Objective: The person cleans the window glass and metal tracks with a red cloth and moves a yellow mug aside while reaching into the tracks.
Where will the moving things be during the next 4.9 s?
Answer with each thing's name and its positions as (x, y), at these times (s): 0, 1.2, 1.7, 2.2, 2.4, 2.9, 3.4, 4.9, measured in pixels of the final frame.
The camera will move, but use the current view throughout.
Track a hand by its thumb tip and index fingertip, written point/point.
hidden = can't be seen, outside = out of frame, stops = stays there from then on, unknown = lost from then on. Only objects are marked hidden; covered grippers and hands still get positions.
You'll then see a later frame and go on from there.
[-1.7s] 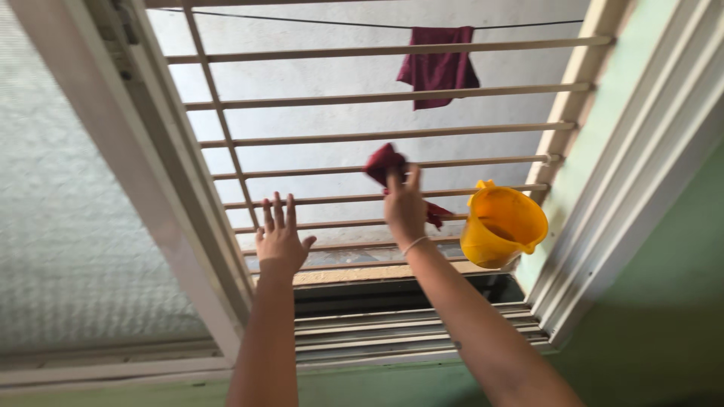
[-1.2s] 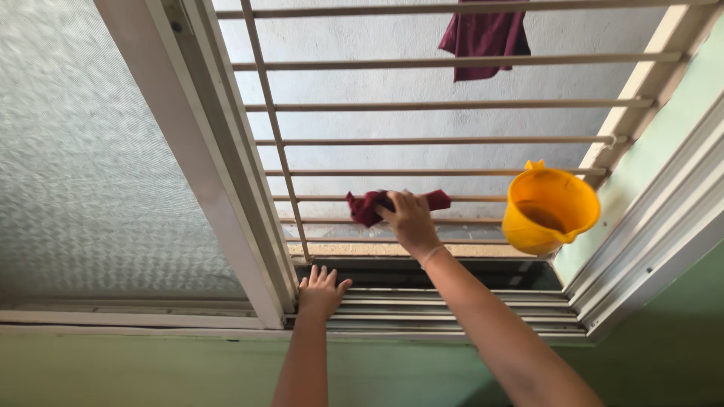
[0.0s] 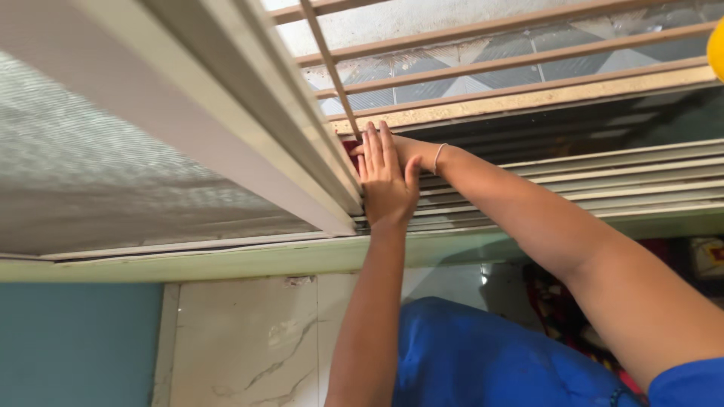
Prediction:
red cleaning cloth: (351, 150) (315, 153) (333, 159) (563, 116) (579, 112) (447, 144) (668, 119) (495, 150)
left hand: (418, 155)/(380, 123) (405, 171)/(353, 131) (405, 162)/(360, 126) (430, 158)/(404, 140) (428, 156)/(402, 135) (412, 150)/(387, 132) (406, 153)/(382, 137) (518, 180)/(511, 141)
right hand: (369, 166)/(353, 153) (357, 187)/(339, 185) (370, 182)/(349, 174) (605, 133)/(573, 128) (595, 142)/(582, 137) (439, 168)/(433, 164) (672, 133)/(670, 133) (643, 155)/(667, 126)

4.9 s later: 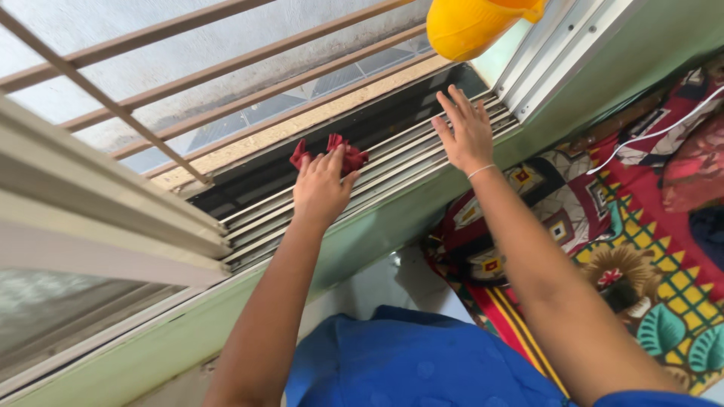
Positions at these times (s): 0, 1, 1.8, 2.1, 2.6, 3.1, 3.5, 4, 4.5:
red cleaning cloth: (330, 155) (430, 110) (351, 168) (370, 151) (419, 109) (420, 118) (421, 125) (454, 127) (485, 109)
left hand: (358, 173)/(340, 144) (445, 138)/(440, 112) (376, 197)/(369, 163) (399, 184)/(391, 146) (447, 137)/(447, 106) (432, 124)/(417, 88) (413, 156)/(403, 126) (418, 183)/(399, 138) (422, 177)/(396, 138)
right hand: (434, 122)/(440, 96) (440, 132)/(438, 107) (354, 200)/(357, 169) (378, 179)/(379, 151) (432, 119)/(435, 102) (429, 121)/(427, 98) (419, 155)/(415, 134) (429, 153)/(450, 134) (459, 121)/(488, 108)

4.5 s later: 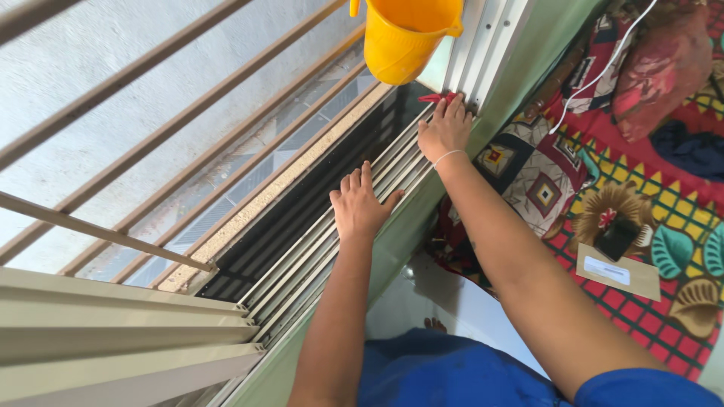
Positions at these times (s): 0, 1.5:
red cleaning cloth: (442, 101) (366, 183)
left hand: (402, 193)/(363, 162) (361, 228)/(352, 195)
right hand: (421, 121)/(445, 99) (364, 202)/(370, 178)

